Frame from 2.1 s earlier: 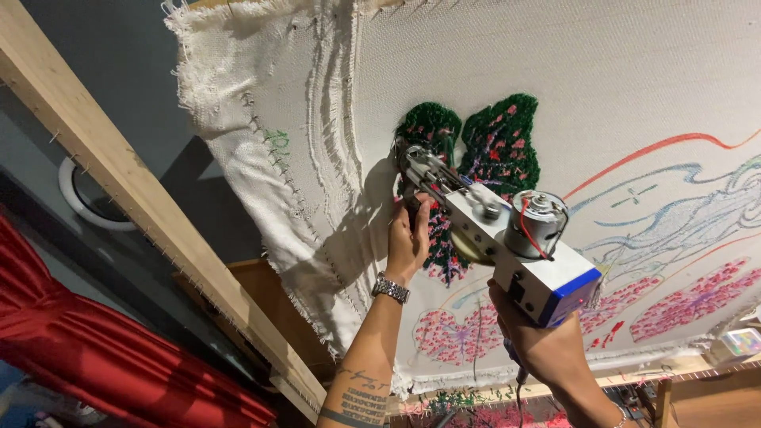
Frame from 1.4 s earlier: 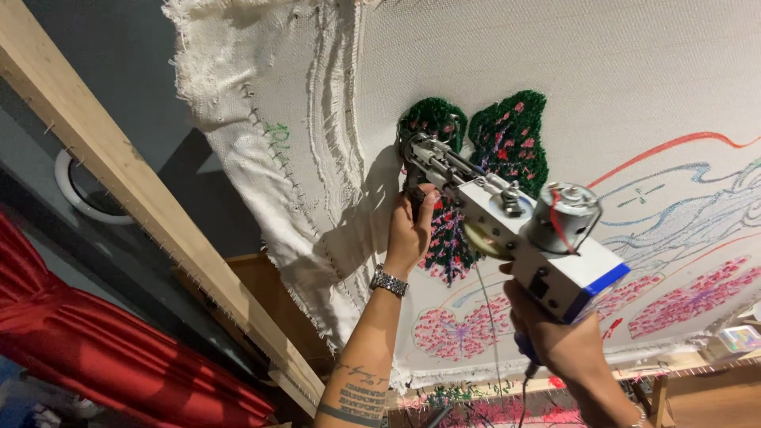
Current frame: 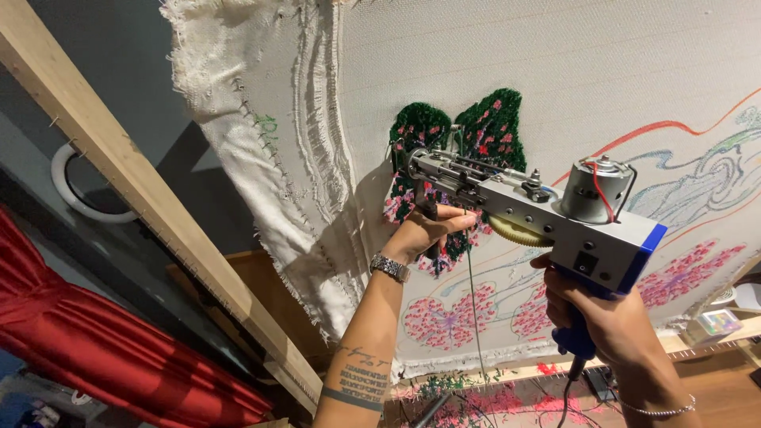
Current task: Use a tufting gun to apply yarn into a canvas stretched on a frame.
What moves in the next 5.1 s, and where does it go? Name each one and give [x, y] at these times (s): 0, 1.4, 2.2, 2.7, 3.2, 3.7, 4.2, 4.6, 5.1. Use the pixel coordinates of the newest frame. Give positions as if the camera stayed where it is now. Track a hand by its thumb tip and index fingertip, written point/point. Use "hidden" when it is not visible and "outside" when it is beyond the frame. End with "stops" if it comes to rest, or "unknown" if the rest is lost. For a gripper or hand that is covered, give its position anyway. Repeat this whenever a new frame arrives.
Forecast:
silver and blue tufting gun: [541, 224] [504, 215] [564, 232] [540, 222] [481, 219] [488, 220] [493, 213] [513, 215] [566, 235]
left hand: [471, 219]/[471, 218] [430, 191]/[427, 207] [480, 216]/[475, 217] [468, 222]/[465, 221] [430, 202]/[431, 203] [415, 189]/[408, 191] [423, 182]/[418, 185] [430, 189]/[426, 187] [478, 211]/[483, 215]
right hand: [554, 282]/[542, 270] [489, 267]/[482, 259] [561, 300]/[549, 277] [546, 285]/[531, 272] [492, 272]/[496, 257] [465, 270]/[461, 263] [474, 264]/[471, 256] [500, 271]/[492, 256] [561, 305]/[547, 280]

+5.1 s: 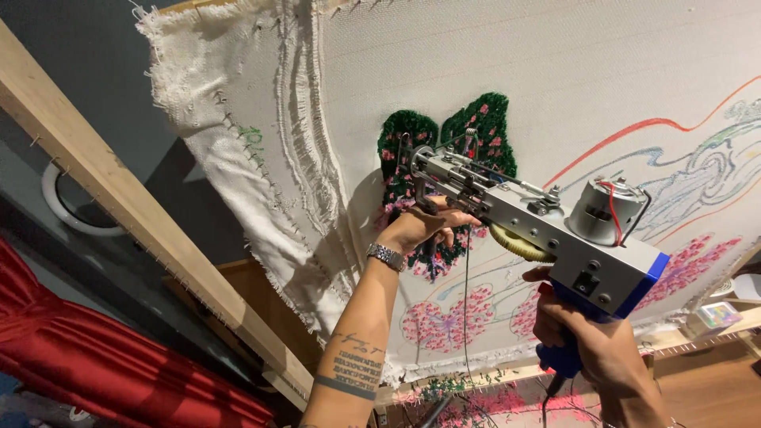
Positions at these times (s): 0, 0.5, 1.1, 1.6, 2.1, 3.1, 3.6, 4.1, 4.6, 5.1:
silver and blue tufting gun: [551, 238] [529, 231] [509, 225] [464, 229] [471, 222] [551, 239] [524, 249] [521, 263] [520, 262] [513, 255]
left hand: [465, 216]/[471, 219] [457, 222]/[458, 226] [443, 213]/[444, 218] [409, 204]/[412, 202] [410, 196]/[411, 194] [467, 222]/[472, 222] [446, 232]/[438, 234] [452, 250]/[453, 259] [455, 255]/[453, 257] [446, 242]/[447, 244]
right hand: [545, 308]/[533, 283] [533, 302]/[521, 278] [501, 293]/[494, 273] [458, 285]/[459, 283] [467, 298]/[466, 278] [549, 310]/[539, 285] [522, 316]/[515, 293] [526, 329]/[514, 304] [525, 331]/[515, 306] [514, 324]/[506, 303]

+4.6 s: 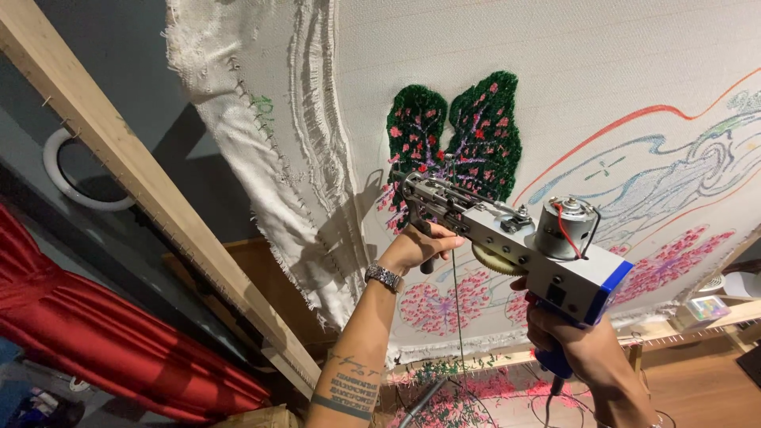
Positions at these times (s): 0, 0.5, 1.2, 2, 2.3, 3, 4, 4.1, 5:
silver and blue tufting gun: [529, 250] [522, 242] [479, 226] [482, 222] [486, 217] [492, 208] [571, 214] [570, 218] [513, 216]
left hand: [461, 241]/[458, 243] [453, 228]/[453, 230] [419, 208]/[418, 215] [414, 201]/[414, 202] [421, 193]/[418, 197] [421, 181]/[415, 202] [482, 198]/[486, 201] [481, 203]/[487, 206] [456, 212]/[452, 215]
right hand: [533, 319]/[524, 294] [522, 311]/[514, 290] [475, 280]/[473, 273] [478, 275]/[474, 264] [479, 273]/[477, 267] [490, 262]/[490, 258] [573, 285]/[557, 258] [575, 288]/[560, 263] [518, 271]/[510, 255]

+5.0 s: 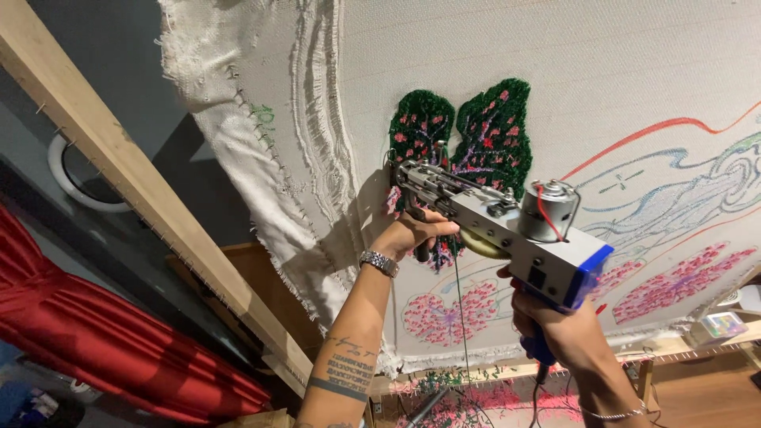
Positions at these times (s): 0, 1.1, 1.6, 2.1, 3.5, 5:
silver and blue tufting gun: [514, 235] [481, 229] [490, 227] [501, 220] [532, 239] [489, 222]
left hand: [456, 228]/[453, 231] [426, 205]/[422, 211] [425, 200]/[417, 216] [434, 190]/[426, 201] [465, 236]/[466, 239] [419, 200]/[421, 207]
right hand: [515, 295]/[508, 277] [477, 289]/[471, 275] [481, 286]/[478, 282] [489, 287]/[487, 269] [539, 315]/[534, 292] [485, 288]/[480, 271]

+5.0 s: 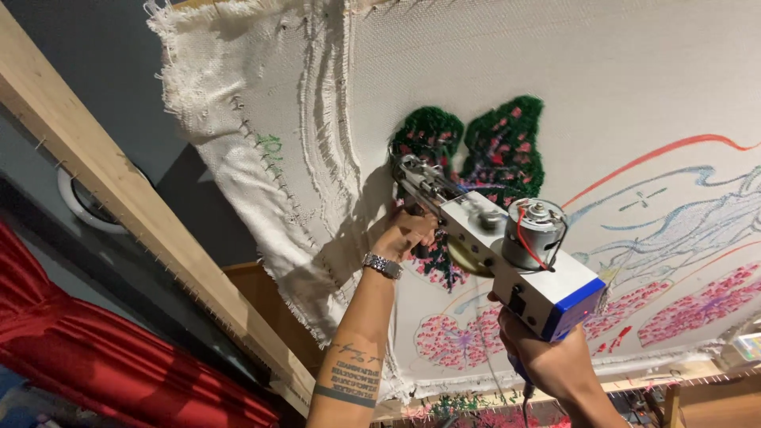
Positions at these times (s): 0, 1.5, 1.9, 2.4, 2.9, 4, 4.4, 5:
silver and blue tufting gun: [503, 247] [595, 263] [563, 272] [529, 256] [490, 254] [516, 249] [517, 242] [585, 254]
left hand: [428, 221]/[431, 228] [488, 235]/[498, 237] [477, 271]/[481, 267] [469, 255]/[468, 251] [433, 232]/[427, 240] [428, 219]/[439, 219] [436, 217]/[440, 213] [488, 241]/[495, 236]
right hand: [500, 322]/[494, 302] [601, 349]/[581, 304] [575, 362]/[558, 322] [542, 334]/[531, 304] [497, 321]/[494, 300] [512, 317]/[505, 301] [515, 307]/[508, 295] [592, 328]/[579, 294]

